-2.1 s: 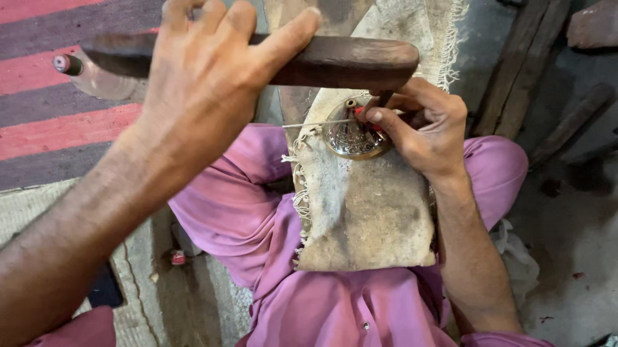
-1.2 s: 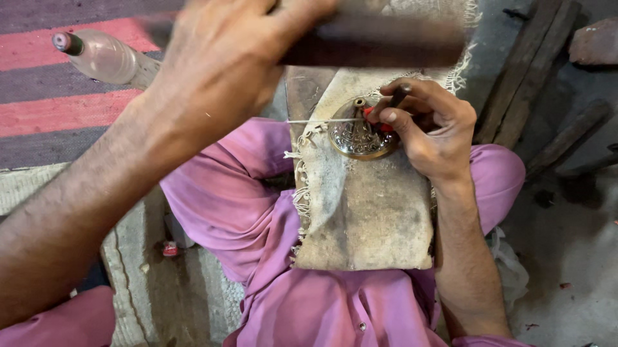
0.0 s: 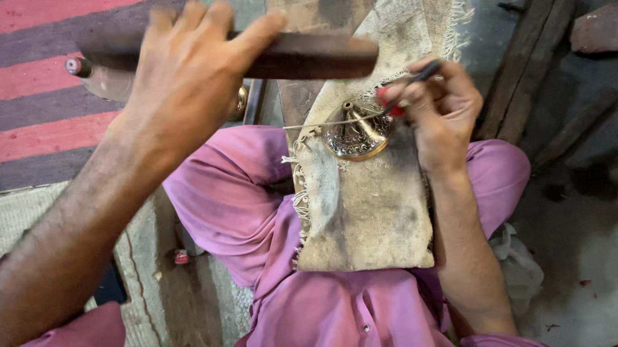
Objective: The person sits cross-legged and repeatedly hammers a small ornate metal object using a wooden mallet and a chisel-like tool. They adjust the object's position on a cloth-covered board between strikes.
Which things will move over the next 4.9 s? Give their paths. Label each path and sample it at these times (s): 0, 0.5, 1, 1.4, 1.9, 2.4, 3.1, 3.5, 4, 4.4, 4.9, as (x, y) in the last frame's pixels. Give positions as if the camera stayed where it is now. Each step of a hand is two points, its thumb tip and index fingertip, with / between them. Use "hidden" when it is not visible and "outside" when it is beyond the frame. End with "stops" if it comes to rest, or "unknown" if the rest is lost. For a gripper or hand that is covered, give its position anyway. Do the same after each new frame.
dark wooden mallet bar: (232, 53) (280, 214) (281, 210) (281, 210) (281, 210) (292, 217) (263, 158) (257, 121) (274, 80) (275, 80) (244, 78)
small dark metal chisel: (409, 89) (469, 95) (434, 147) (433, 112) (479, 156) (418, 164) (322, 116) (320, 123) (322, 121) (323, 122) (328, 120)
ornate conical brass piece: (355, 132) (355, 132) (370, 139) (366, 136) (363, 128) (355, 124) stops
left hand: (232, 76)/(271, 18) (301, 239)/(299, 192) (392, 208)/(359, 137) (362, 210)/(378, 140) (318, 160)/(326, 129) (288, 263)/(269, 216) (249, 189)/(228, 147) (217, 157)/(192, 116) (204, 121)/(197, 56) (202, 100)/(225, 47) (201, 82)/(231, 51)
right hand: (411, 82)/(409, 68) (473, 88)/(475, 78) (421, 161)/(411, 149) (410, 121)/(407, 116) (470, 157)/(461, 151) (411, 167)/(423, 140) (317, 123)/(320, 95) (312, 128)/(319, 107) (316, 127)/(319, 108) (315, 129)/(320, 111) (321, 128)/(321, 109)

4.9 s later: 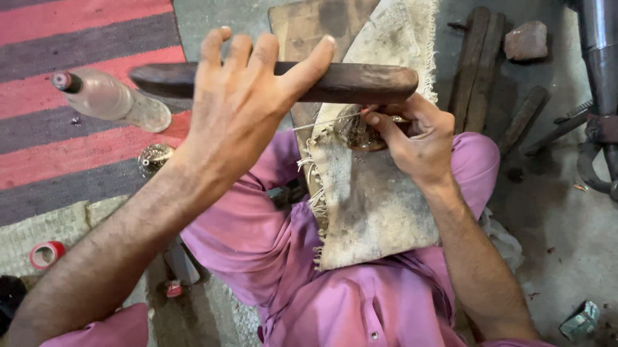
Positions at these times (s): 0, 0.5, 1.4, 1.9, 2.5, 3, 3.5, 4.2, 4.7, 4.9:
dark wooden mallet bar: (275, 81) (314, 69) (282, 55) (280, 89) (289, 78) (325, 68) (289, 68) (335, 58) (290, 52) (329, 46)
small dark metal chisel: (381, 107) (386, 105) (391, 103) (425, 89) (406, 89) (406, 93) (404, 95) (412, 90) (416, 85) (420, 82)
left hand: (281, 72)/(332, 35) (292, 79)/(337, 23) (302, 53)/(357, 11) (292, 102)/(305, 41) (311, 81)/(327, 12) (325, 74)/outside (333, 37)/outside (332, 48)/outside (331, 25)/outside (346, 42)/outside
right hand: (372, 116)/(374, 97) (380, 116)/(383, 93) (387, 110)/(390, 96) (418, 89)/(422, 76) (398, 96)/(405, 75) (400, 99)/(407, 78) (401, 101)/(407, 82) (405, 97)/(411, 76) (409, 93)/(413, 71) (415, 88)/(420, 69)

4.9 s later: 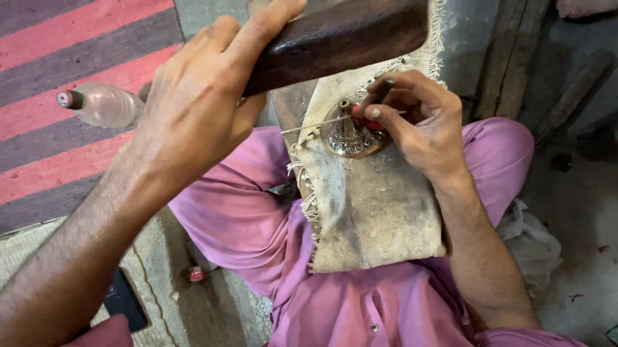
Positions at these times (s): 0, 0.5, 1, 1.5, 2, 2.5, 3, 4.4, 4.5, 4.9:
dark wooden mallet bar: (288, 56) (229, 65) (283, 67) (296, 62) (270, 65) (304, 47) (278, 54) (289, 224) stops
small dark metal chisel: (375, 103) (376, 98) (391, 87) (393, 91) (391, 92) (398, 89) (401, 85) (504, 87) (515, 102) hidden
ornate conical brass piece: (354, 129) (354, 129) (354, 129) (354, 129) (354, 129) (354, 129) (354, 129) (354, 129) (354, 129) (374, 120)
left hand: (255, 84)/(293, 2) (240, 59)/(286, 11) (272, 96)/(289, 19) (279, 87)/(321, 0) (276, 52)/(328, 7) (290, 70)/outside (273, 45)/outside (353, 183)/(318, 129) (406, 167)/(350, 104) (393, 193)/(385, 116)
right hand: (370, 110)/(373, 89) (372, 103)/(374, 87) (386, 95)/(387, 73) (388, 98)/(389, 76) (389, 100)/(389, 78) (393, 97)/(393, 75) (396, 93)/(392, 73) (511, 86)/(512, 76) (522, 106)/(526, 92) (445, 135)/(443, 133)

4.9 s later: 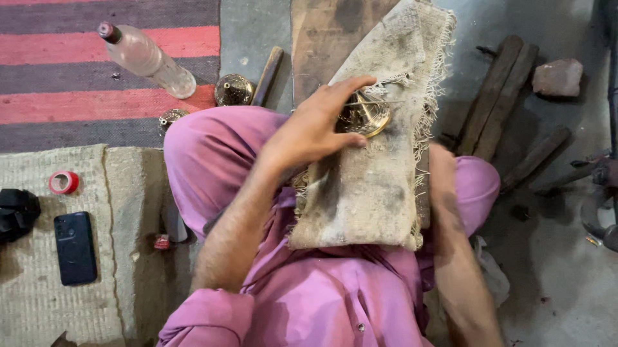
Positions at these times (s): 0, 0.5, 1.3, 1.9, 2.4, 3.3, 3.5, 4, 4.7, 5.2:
dark wooden mallet bar: (266, 191) (266, 191) (254, 169) (241, 137) (250, 87) (249, 63) (253, 60) (245, 48) (278, 44) (225, 38)
small dark metal chisel: hidden hidden (466, 89) (324, 92) (320, 94) (325, 94) (325, 93) (329, 93) (334, 87) (341, 83)
ornate conical brass piece: (361, 115) (355, 112) (347, 121) stops
left hand: (363, 148)/(369, 79) (340, 134)/(349, 72) (249, 155)/(248, 128) (245, 151)/(228, 113) (223, 102)/(227, 41) (222, 46)/(250, 21) (226, 45)/(254, 20) (226, 44)/(258, 17) (246, 56)/(258, 3) (226, 32)/(253, 10)
right hand: (416, 142)/(414, 141) (403, 147)/(399, 148) (457, 95)/(463, 85) (316, 97)/(323, 80) (315, 95)/(320, 83) (319, 95)/(326, 84) (320, 98)/(325, 83) (325, 95)/(328, 81) (327, 88)/(334, 75) (334, 84)/(339, 77)

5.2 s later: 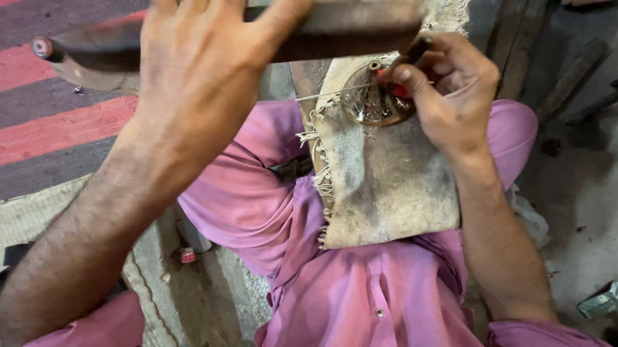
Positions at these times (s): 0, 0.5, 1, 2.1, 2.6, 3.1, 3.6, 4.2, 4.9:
dark wooden mallet bar: (241, 37) (316, 26) (288, 27) outside outside outside outside outside outside
small dark metal chisel: (406, 66) (405, 67) (402, 65) (414, 61) (425, 49) (423, 51) (435, 44) (437, 43) (440, 40)
left hand: (252, 34)/outside (279, 66)/outside (272, 20)/outside (281, 7)/outside (289, 20)/outside outside (302, 34)/outside outside outside
right hand: (394, 68)/(403, 57) (396, 70)/(403, 50) (396, 69)/(407, 48) (406, 66)/(412, 50) (414, 53)/(422, 41) (421, 53)/(421, 35) (425, 48)/(432, 29) (426, 50)/(434, 22) (431, 47)/(437, 31)

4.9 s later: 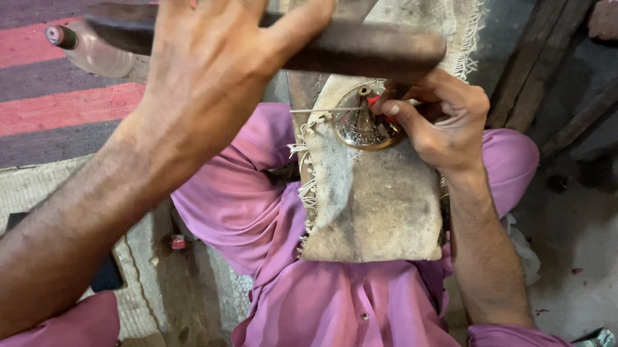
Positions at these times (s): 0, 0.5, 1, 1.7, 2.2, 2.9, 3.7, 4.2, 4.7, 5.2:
dark wooden mallet bar: (270, 40) (301, 12) (328, 5) (305, 54) (318, 18) (303, 30) (314, 19) (300, 8) outside (282, 143)
small dark metal chisel: (396, 96) (398, 96) (403, 87) (411, 83) (415, 82) (413, 84) (416, 81) (424, 71) (417, 75) (545, 28)
left hand: (278, 45)/(311, 0) (277, 33)/outside (274, 51)/outside (282, 87)/(315, 0) (300, 59)/outside (294, 35)/outside (297, 25)/outside (283, 23)/outside (303, 1)/outside (282, 172)/(296, 111)
right hand: (388, 101)/(393, 87) (392, 97)/(393, 81) (396, 92)/(401, 73) (407, 89)/(406, 70) (408, 87)/(412, 67) (409, 91)/(414, 65) (413, 88)/(413, 69) (419, 78)/(420, 61) (413, 82)/(413, 65) (551, 22)/(544, 16)

